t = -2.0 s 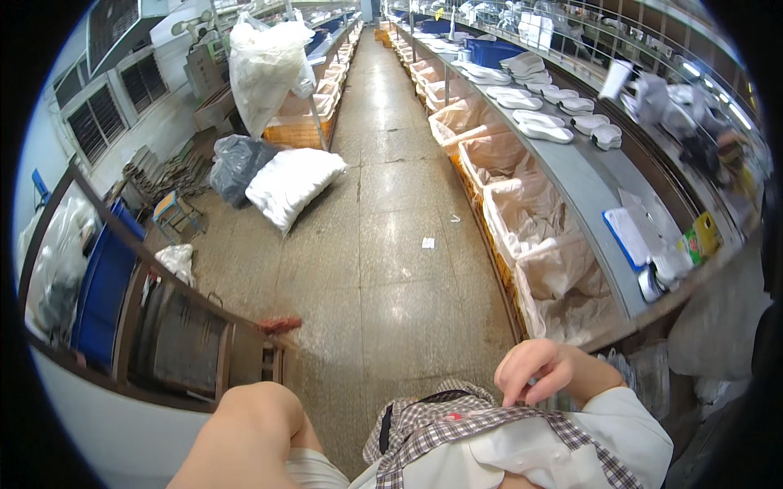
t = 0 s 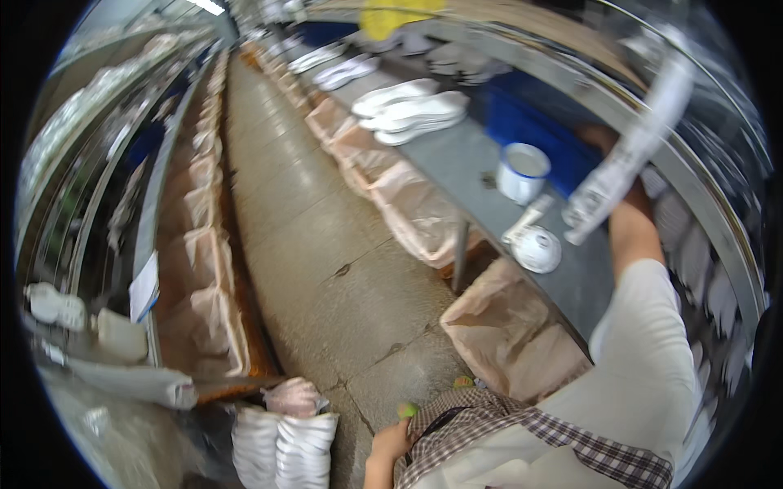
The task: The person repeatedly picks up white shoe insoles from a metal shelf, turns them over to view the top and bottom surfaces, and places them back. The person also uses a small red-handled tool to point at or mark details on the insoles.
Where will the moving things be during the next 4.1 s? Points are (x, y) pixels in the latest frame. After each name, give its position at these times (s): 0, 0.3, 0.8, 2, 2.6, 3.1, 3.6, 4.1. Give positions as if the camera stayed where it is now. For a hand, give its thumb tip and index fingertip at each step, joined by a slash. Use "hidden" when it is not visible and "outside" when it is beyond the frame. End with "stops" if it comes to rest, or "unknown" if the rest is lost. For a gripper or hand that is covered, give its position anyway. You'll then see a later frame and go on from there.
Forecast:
left hand: (419, 435)/(410, 421) (377, 391)/(375, 375) (287, 189)/(317, 180) (272, 214)/(270, 210) (275, 203)/(286, 212) (265, 203)/(278, 218) (265, 217)/(262, 203) (280, 211)/(291, 212)
right hand: (596, 117)/(597, 113) (615, 116)/(616, 110) (312, 188)/(308, 189) (300, 246)/(281, 234) (317, 249)/(303, 235) (313, 251)/(298, 234) (301, 258)/(285, 238) (315, 247)/(298, 227)

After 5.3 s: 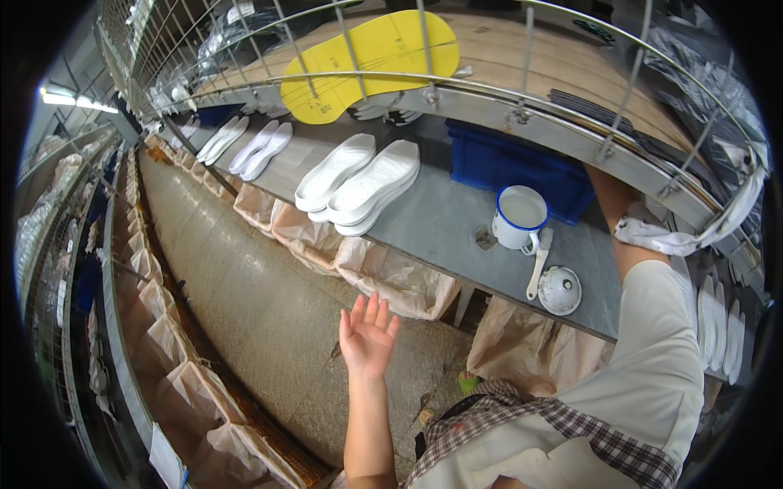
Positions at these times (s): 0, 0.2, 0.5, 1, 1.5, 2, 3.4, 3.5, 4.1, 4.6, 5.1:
left hand: (340, 311)/(362, 298) (333, 302)/(358, 277) (311, 323)/(336, 291) (267, 425)/(261, 414) (367, 393)/(361, 385) (530, 417)/(530, 403) (724, 389)/(733, 372) (721, 394)/(731, 377) (693, 432)/(699, 420) unknown
right hand: (580, 128)/(581, 122) (545, 124)/(543, 115) (346, 352)/(331, 331) (361, 369)/(357, 359) (583, 468)/(578, 475) outside (744, 312)/(745, 306) (740, 297)/(741, 291) (753, 286)/(750, 282) unknown

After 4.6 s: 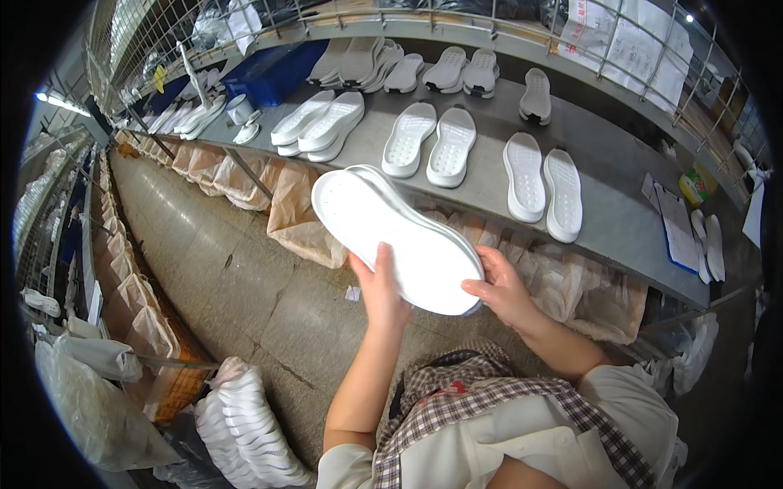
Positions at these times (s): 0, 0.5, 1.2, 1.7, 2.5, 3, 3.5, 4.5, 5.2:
white shoe sole with black tread: (410, 222) (374, 310) (396, 301) (372, 277) (358, 276) (527, 199) (653, 221) (651, 237) (651, 237)
white shoe sole with black tread: (391, 247) (359, 307) (379, 304) (347, 298) (319, 321) (374, 282) (398, 255) (405, 284) (398, 281)
left hand: (387, 245)/(367, 233) (354, 298)/(380, 281) (384, 295)/(405, 283) (324, 306)/(348, 275) (293, 326)/(317, 285) (342, 288)/(365, 254) (373, 263)/(391, 246) (402, 280)/(416, 273) (383, 276)/(410, 266)
right hand: (463, 278)/(466, 246) (390, 298)/(374, 270) (403, 274)/(391, 254) (414, 259)/(388, 245) (452, 255)/(407, 233) (590, 231)/(570, 199) (646, 228)/(658, 223) (442, 318)/(425, 288) (450, 293)/(434, 277)

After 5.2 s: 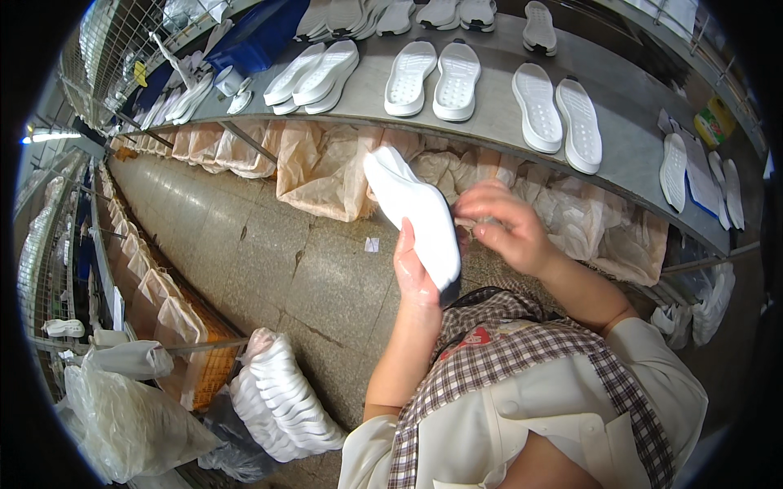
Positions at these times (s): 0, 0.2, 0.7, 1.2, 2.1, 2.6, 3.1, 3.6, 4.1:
white shoe sole with black tread: (416, 222) (392, 218) (399, 220) (452, 224) (469, 206) (461, 214) (450, 221) (437, 239) (432, 231)
left hand: (400, 219)/(428, 206) (380, 217)/(404, 205) (393, 234)/(417, 234) (430, 255)/(417, 203) (382, 254)/(308, 237) (377, 264)/(306, 263) (356, 253)/(299, 257) (344, 255)/(299, 263) (335, 248)/(307, 251)
right hand: (474, 231)/(456, 214) (481, 205)/(458, 194) (476, 197)/(451, 188) (502, 213)/(479, 146) (546, 178)/(556, 143) (540, 189)/(549, 154) (543, 204)/(567, 196) (540, 234)/(554, 243) (523, 223)/(537, 204)

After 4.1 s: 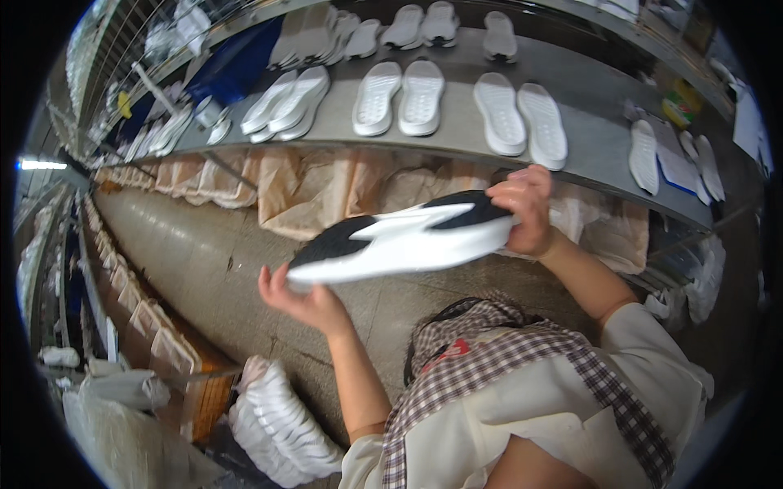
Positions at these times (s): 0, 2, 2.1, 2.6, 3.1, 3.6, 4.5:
white shoe sole with black tread: (404, 240) (545, 120) stops
white shoe sole with black tread: (710, 166) (710, 166) (710, 166) (710, 166) (710, 166) (710, 166) (719, 184)
left hand: (313, 262)/(287, 265) (462, 309)/(458, 298) (463, 308)/(459, 298) (464, 304)/(459, 297) (454, 314)/(450, 307) (449, 312)/(447, 308) (525, 315)/(523, 299)
right hand: (487, 220)/(496, 200) (516, 334)/(513, 314) (517, 334)/(513, 319) (530, 319)/(525, 320) (515, 350)/(519, 362) (552, 343)/(549, 349) (720, 210)/(718, 209)

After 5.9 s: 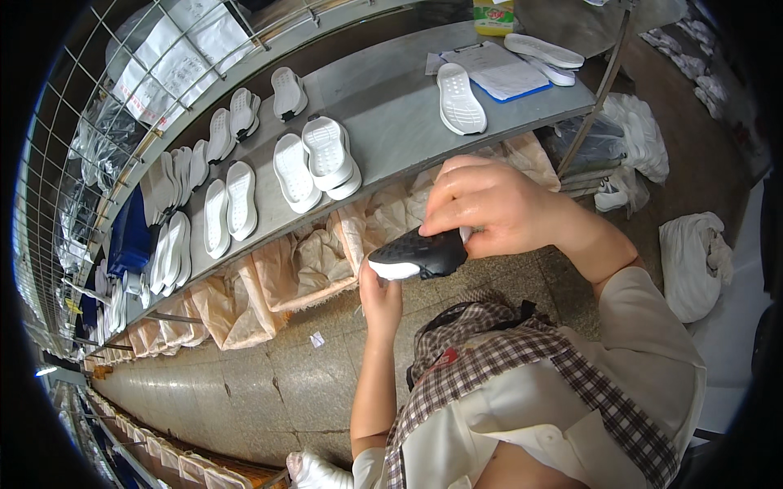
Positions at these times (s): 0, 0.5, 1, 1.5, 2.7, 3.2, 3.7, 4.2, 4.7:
white shoe sole with black tread: (418, 253) (404, 242) (398, 231) (400, 246) (396, 242) (380, 249) (379, 243) (373, 233) (387, 227)
left hand: (397, 273)/(382, 255) (418, 274)/(410, 255) (392, 266)/(379, 250) (370, 265)/(351, 252) (363, 300)/(280, 309) (311, 308)/(311, 285) (304, 300)/(304, 280) (295, 299)/(302, 279) (310, 296)/(336, 286)
right hand: (459, 241)/(430, 230) (447, 248)/(406, 204) (443, 213)/(409, 190) (449, 218)/(418, 212) (470, 163)/(461, 149) (457, 181)/(451, 178) (457, 171)/(447, 157) (453, 159)/(444, 158) (449, 144)/(456, 159)

